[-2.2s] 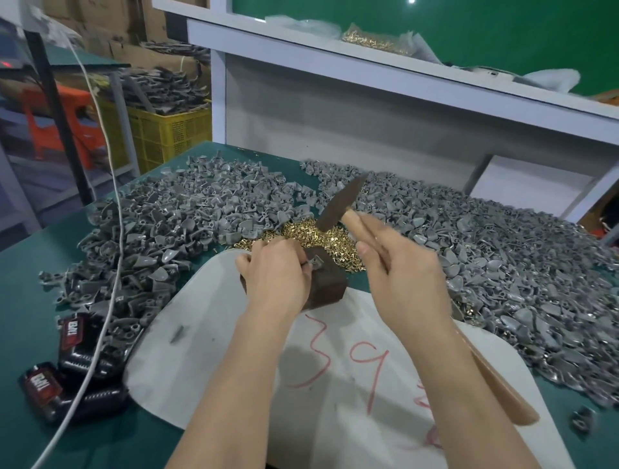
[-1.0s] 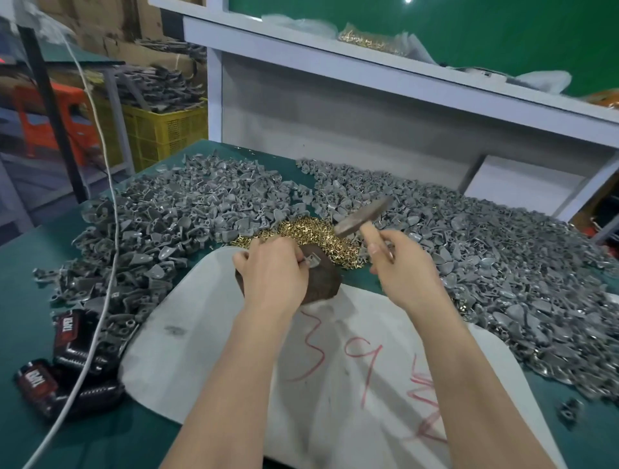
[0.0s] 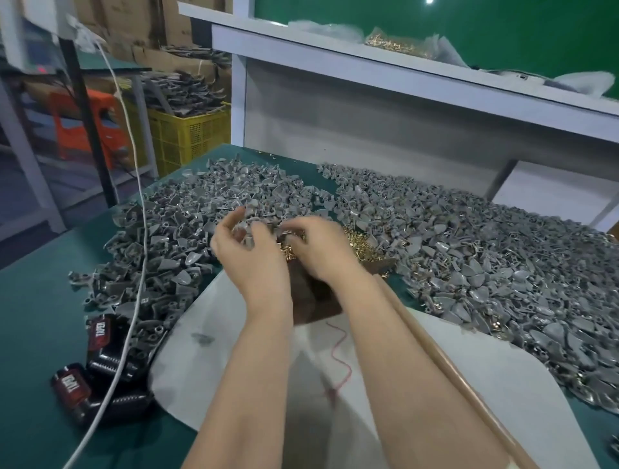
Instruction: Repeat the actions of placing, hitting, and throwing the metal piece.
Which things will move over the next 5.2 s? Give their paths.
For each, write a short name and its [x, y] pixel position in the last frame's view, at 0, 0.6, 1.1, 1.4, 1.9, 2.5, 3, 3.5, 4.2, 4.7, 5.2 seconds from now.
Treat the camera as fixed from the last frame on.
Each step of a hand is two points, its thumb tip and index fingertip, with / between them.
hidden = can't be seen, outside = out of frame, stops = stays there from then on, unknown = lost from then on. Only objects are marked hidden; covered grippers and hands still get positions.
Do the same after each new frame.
small grey metal piece: hidden hidden [338, 233] [343, 239] [271, 217] [271, 216] [274, 216] [333, 263] stops
left hand: [253, 225]/[247, 207] [244, 228]/[232, 213] [332, 232]/[336, 221] [338, 241]/[339, 234] [272, 212]/[271, 213] [274, 210]/[273, 212] [276, 212]/[275, 213] [320, 253]/[326, 250] [326, 260]/[328, 262] stops
right hand: [289, 235]/[277, 221] [263, 232]/[260, 235] [349, 234]/[341, 232] [349, 237]/[345, 230] [317, 250]/[329, 244] [312, 254]/[320, 243] [315, 245]/[319, 238] [367, 245]/[364, 244] [334, 266]/[331, 263] [336, 262]/[333, 266] [338, 265]/[332, 255]

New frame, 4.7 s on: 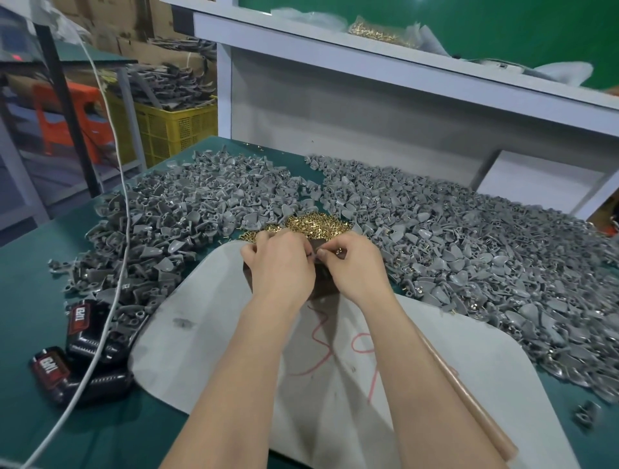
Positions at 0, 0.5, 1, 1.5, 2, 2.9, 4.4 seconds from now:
small grey metal piece: [316, 253] [315, 250] [313, 244] [306, 230] [323, 255] stops
left hand: [306, 244]/[312, 249] [307, 245]/[311, 250] [299, 237]/[303, 238] [294, 226]/[296, 225] [312, 249]/[313, 247] [309, 246]/[313, 250] [306, 249]/[315, 252]
right hand: [318, 248]/[316, 253] [321, 251]/[315, 242] [335, 245]/[325, 239] [324, 225]/[320, 225] [335, 245]/[330, 243] [324, 248]/[322, 251] [357, 243]/[349, 235]

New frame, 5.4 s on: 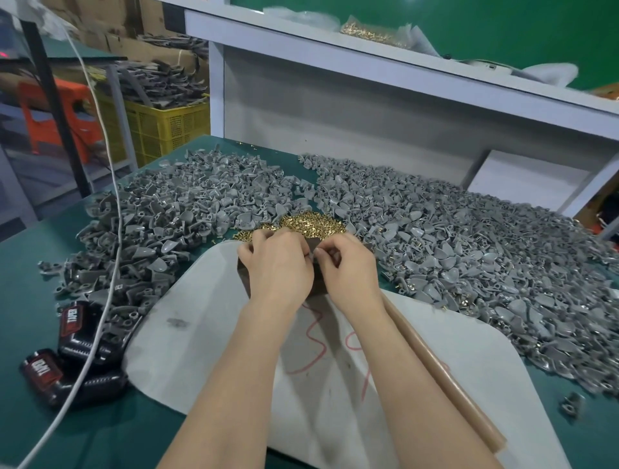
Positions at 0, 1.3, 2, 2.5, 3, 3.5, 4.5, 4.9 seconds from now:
hammer with wooden handle: [401, 321] [365, 210] [341, 238] [369, 271] [351, 263] stops
small grey metal piece: [313, 255] [317, 255] [314, 258] [316, 251] [394, 200] hidden hidden hidden
left hand: [305, 244]/[307, 250] [305, 248]/[307, 251] [303, 248]/[306, 252] [301, 239]/[307, 241] [276, 208]/[277, 194] [219, 221]/[211, 204] [296, 241]/[301, 240] [300, 245]/[299, 244]
right hand: [321, 249]/[319, 253] [373, 229]/[372, 196] [353, 245]/[349, 212] [366, 268]/[370, 288] [381, 201]/[385, 192] [249, 226]/[247, 220] [330, 250]/[324, 250] [332, 251]/[332, 255]

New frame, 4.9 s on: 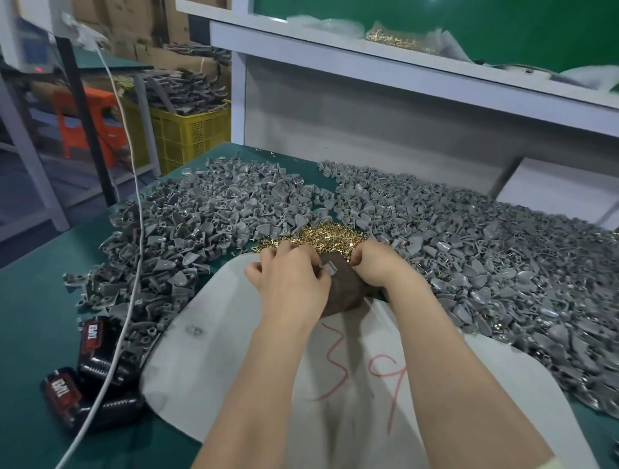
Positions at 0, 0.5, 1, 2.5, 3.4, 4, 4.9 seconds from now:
hammer with wooden handle: [375, 292] [375, 292] [375, 292] [375, 292] [375, 292] [384, 271] [397, 243]
right hand: [354, 266]/[352, 269] [358, 267]/[350, 268] [364, 233]/[357, 230] [340, 260]/[333, 257] [333, 262]/[330, 266] [355, 253]/[345, 237] [392, 254]/[392, 228]

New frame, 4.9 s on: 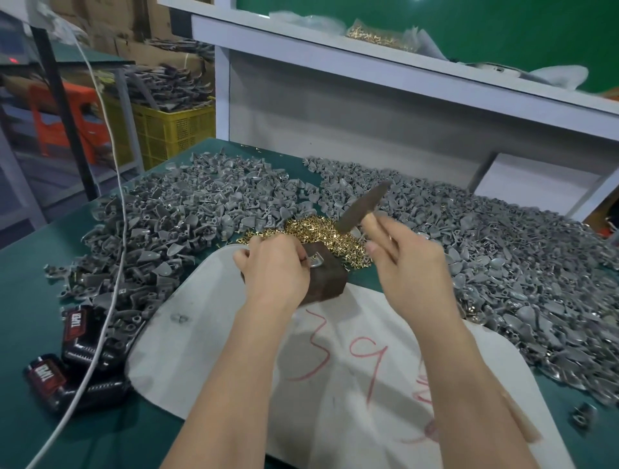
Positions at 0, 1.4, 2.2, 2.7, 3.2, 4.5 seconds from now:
hammer with wooden handle: [370, 224] [371, 246] [365, 277] stops
left hand: [298, 252]/[306, 254] [301, 251]/[308, 255] [272, 204]/[274, 192] [222, 182]/[214, 157] [244, 192]/[222, 154] [251, 201]/[244, 202]
right hand: [371, 241]/[371, 216] [368, 249]/[374, 257] [374, 217]/[411, 184] unknown

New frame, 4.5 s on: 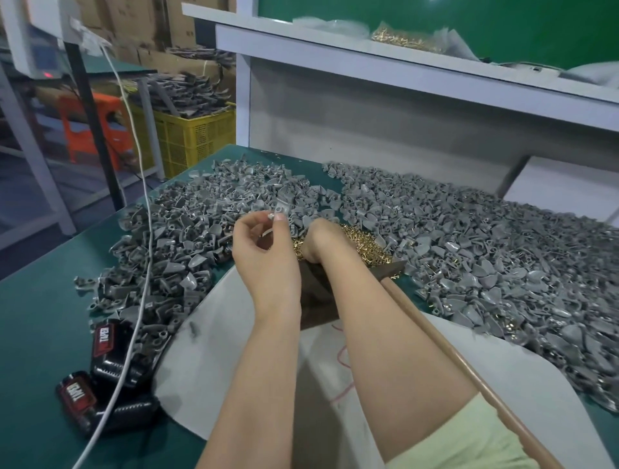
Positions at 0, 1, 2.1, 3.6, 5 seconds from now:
hammer with wooden handle: [395, 290] [395, 290] [395, 290] [395, 290] [409, 221]
small grey metal piece: [274, 217] [343, 273] [337, 273] [337, 274] [344, 272]
left hand: [278, 213]/[272, 215] [329, 262]/[333, 263] [325, 262]/[333, 267] [327, 262]/[332, 266] [327, 263]/[330, 272]
right hand: [313, 250]/[315, 232] [366, 251]/[361, 248] [342, 266]/[341, 272] [345, 264]/[345, 268] [404, 243]/[399, 210]

